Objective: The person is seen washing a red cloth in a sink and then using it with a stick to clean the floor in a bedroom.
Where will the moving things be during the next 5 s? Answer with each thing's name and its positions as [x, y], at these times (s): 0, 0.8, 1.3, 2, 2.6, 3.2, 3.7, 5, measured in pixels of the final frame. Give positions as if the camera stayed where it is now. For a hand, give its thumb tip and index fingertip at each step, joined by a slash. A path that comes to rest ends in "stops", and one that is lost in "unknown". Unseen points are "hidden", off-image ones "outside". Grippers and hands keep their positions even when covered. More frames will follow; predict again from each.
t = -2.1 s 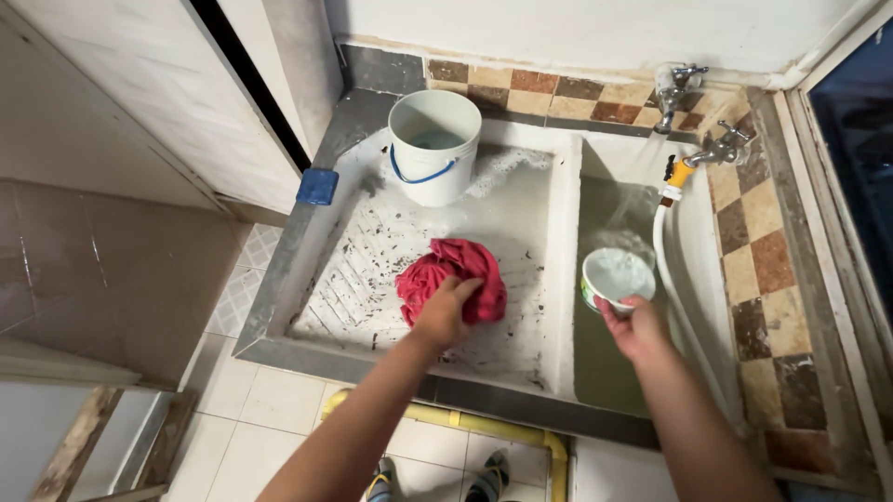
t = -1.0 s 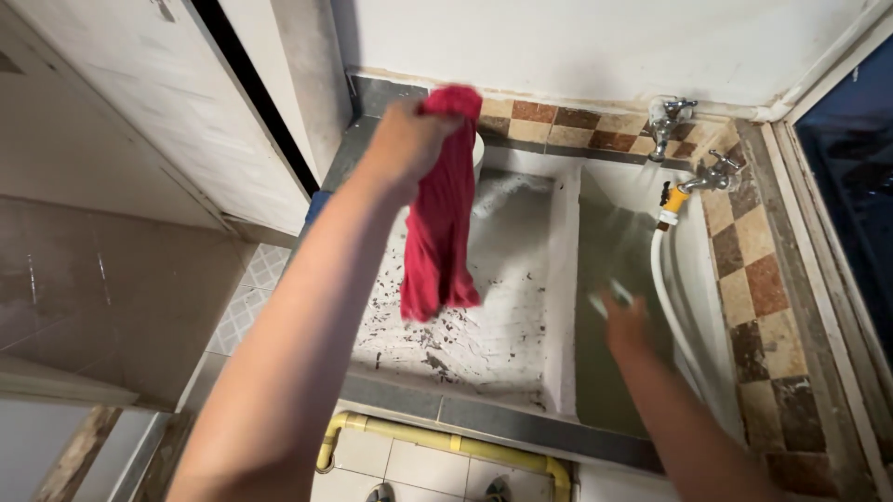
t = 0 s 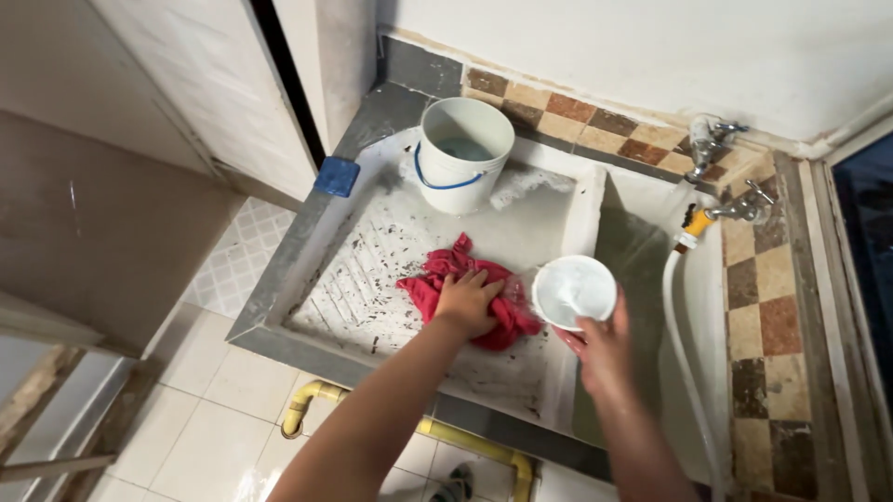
red cloth: [467, 290] [484, 291] [474, 302] [475, 327] [470, 328] [477, 326] [460, 304] [469, 341]
small white plastic bowl: [573, 291] [357, 280] [364, 260] stops
left hand: [494, 323]/[500, 279] [473, 335]/[473, 314] [456, 289]/[436, 271] [475, 292]/[483, 281] [482, 313]/[480, 301] [476, 289]/[470, 288] [448, 254]/[472, 265] [482, 297]/[473, 302]
right hand: [580, 321]/[610, 285] [380, 277]/[384, 255] [512, 282]/[524, 273] [479, 296]/[487, 265] [478, 308]/[469, 300] [508, 298]/[510, 290] [466, 301]/[488, 257] [492, 301]/[483, 303]

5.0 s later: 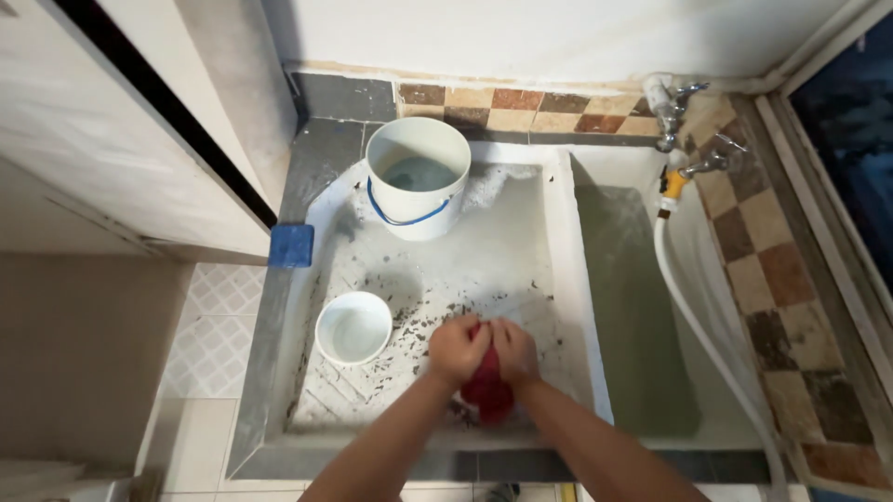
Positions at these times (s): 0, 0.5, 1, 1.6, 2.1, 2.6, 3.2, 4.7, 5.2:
red cloth: [487, 376] [458, 403] [448, 401] [411, 428] [459, 449] [435, 469] [301, 494] [456, 445] outside
left hand: [487, 329]/[479, 335] [453, 390]/[417, 354] [450, 452]/[440, 408] [402, 359]/[400, 354] [427, 389]/[431, 371] [340, 428]/[392, 408] unknown
right hand: [497, 326]/[487, 328] [461, 386]/[466, 340] [469, 396]/[470, 380] [444, 416]/[444, 402] [443, 397]/[440, 355] [476, 420]/[470, 340] [460, 446]/[469, 392] [601, 327]/[618, 305] outside/[445, 328]

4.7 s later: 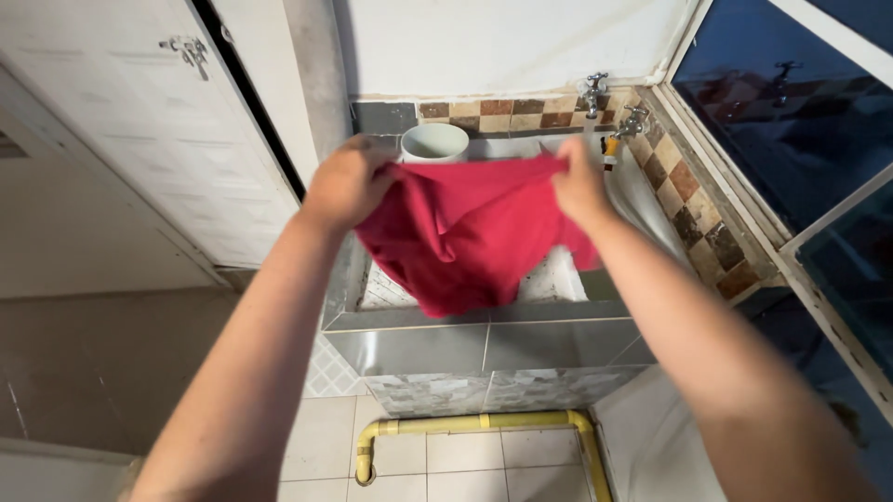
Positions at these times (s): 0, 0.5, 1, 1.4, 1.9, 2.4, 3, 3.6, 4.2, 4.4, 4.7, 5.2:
red cloth: [470, 230] [446, 232] [493, 126] [521, 210] [504, 265] [464, 242] [455, 246] [470, 248] [483, 269] [480, 266] [493, 235] [492, 219]
left hand: [394, 166]/[391, 151] [421, 116]/[423, 111] [508, 244]/[504, 228] [496, 179]/[479, 143] [489, 290]/[506, 233] [430, 231]/[403, 211] [468, 249]/[429, 220] [421, 270]/[439, 250] [513, 287]/[482, 284] [504, 256]/[505, 269] [486, 213]/[500, 209] [464, 220]/[473, 203]
right hand: [548, 177]/[555, 163] [457, 194]/[457, 126] outside [593, 183]/[582, 183] [510, 222]/[489, 229] [488, 234]/[476, 212] [463, 223]/[486, 210] [448, 262]/[457, 220] [426, 310]/[433, 308] [477, 296]/[474, 284] [492, 237]/[494, 215] [486, 208]/[497, 199]

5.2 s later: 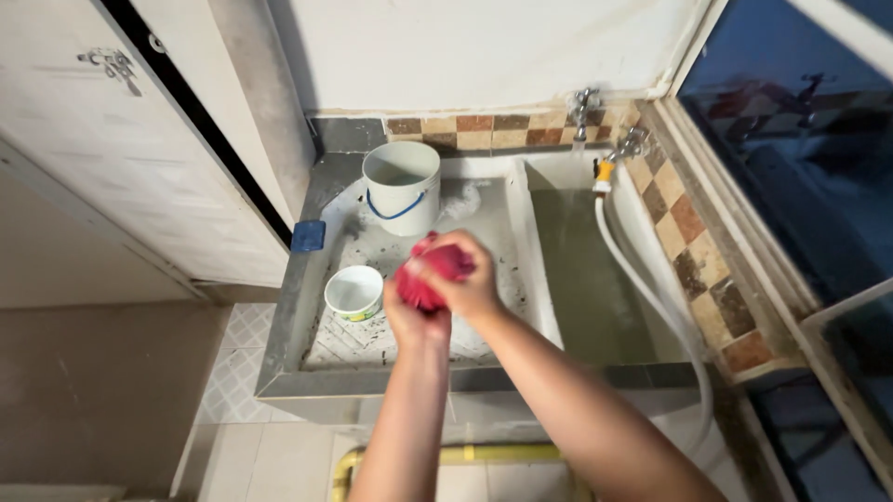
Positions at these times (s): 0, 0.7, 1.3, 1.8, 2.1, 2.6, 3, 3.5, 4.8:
red cloth: [431, 272] [449, 269] [457, 300] [440, 281] [441, 300] [470, 314] [427, 255] [376, 294] [373, 350]
left hand: [402, 270]/[414, 248] [452, 279]/[440, 262] [455, 310]/[455, 295] [471, 342]/[488, 335] [474, 359]/[486, 357] [523, 353]/[525, 350] [393, 233]/[382, 233] [345, 248]/[339, 246] [360, 346]/[340, 322]
right hand: [418, 264]/[432, 252] [474, 255]/[453, 250] [443, 261]/[439, 273] [418, 280]/[426, 286] [415, 289]/[423, 292] [448, 301]/[449, 303] [475, 217]/[445, 226] [433, 282]/[434, 260] [392, 321]/[365, 327]

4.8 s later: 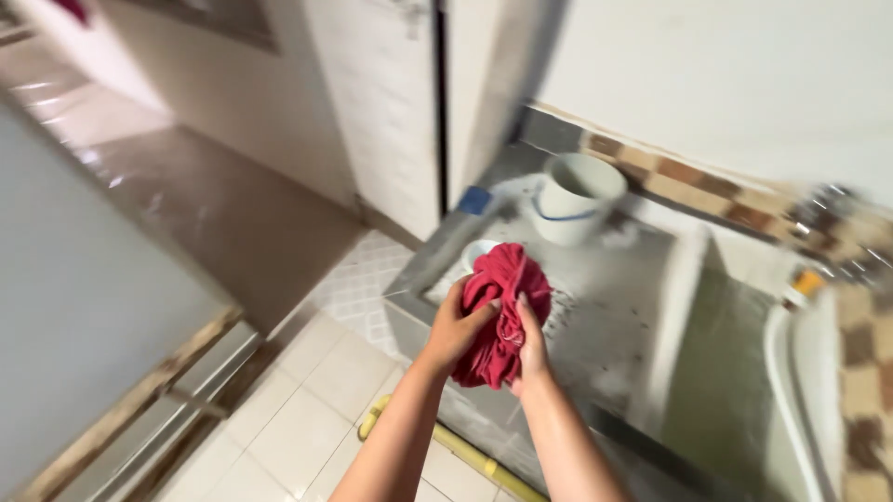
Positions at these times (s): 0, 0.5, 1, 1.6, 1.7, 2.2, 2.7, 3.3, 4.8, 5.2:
red cloth: [500, 314] [351, 311] [219, 272] [228, 214] [235, 195] [254, 141] [220, 111] [184, 84] [66, 148] [51, 169]
left hand: [497, 302]/[487, 276] [322, 294]/[325, 285] [191, 266]/[204, 257] [201, 207]/[213, 200] [209, 191]/[221, 186] [232, 143]/[241, 141] [205, 115]/[211, 116] [171, 94]/[177, 98] [57, 158]/[63, 158] [39, 180]/[45, 181]
right hand: [527, 300]/[498, 293] [355, 279]/[337, 291] [212, 240]/[210, 260] [230, 187]/[230, 203] [238, 173]/[237, 187] [251, 123]/[253, 138] [208, 88]/[206, 99] [170, 59]/[170, 68] [56, 135]/[60, 144] [39, 156]/[41, 164]

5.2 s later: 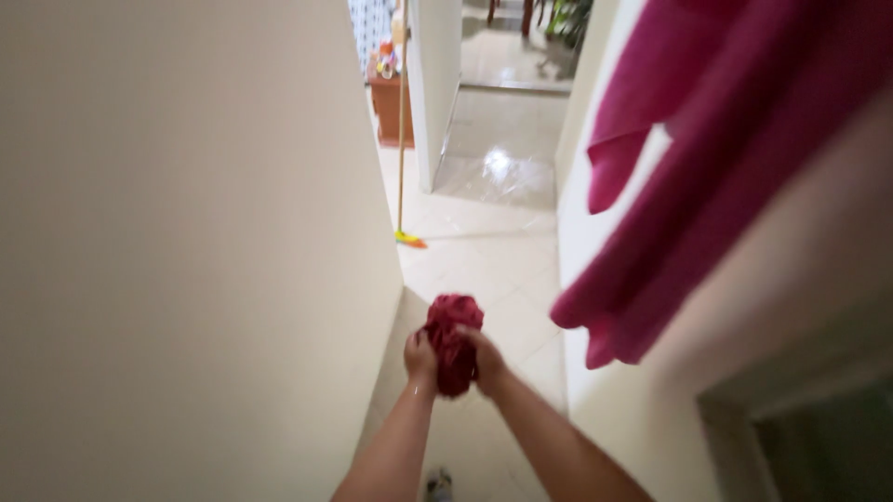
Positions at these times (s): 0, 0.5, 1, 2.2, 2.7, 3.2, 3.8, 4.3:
red cloth: [453, 342] [445, 226] [459, 163] [479, 105] [474, 121] [458, 122] [468, 142] [453, 120]
left hand: [422, 328]/[431, 326] [414, 217]/[422, 221] [434, 137]/[438, 138] [419, 166]/[416, 161] [393, 143]/[395, 146] [392, 104]/[419, 124] [411, 129]/[406, 138] [375, 108]/[366, 114]
right hand: [460, 327]/[451, 329] [460, 219]/[455, 224] [482, 143]/[472, 166] [506, 38]/[505, 42] [522, 59]/[524, 67] [509, 112]/[510, 121] [519, 121]/[517, 119] [517, 99]/[523, 93]

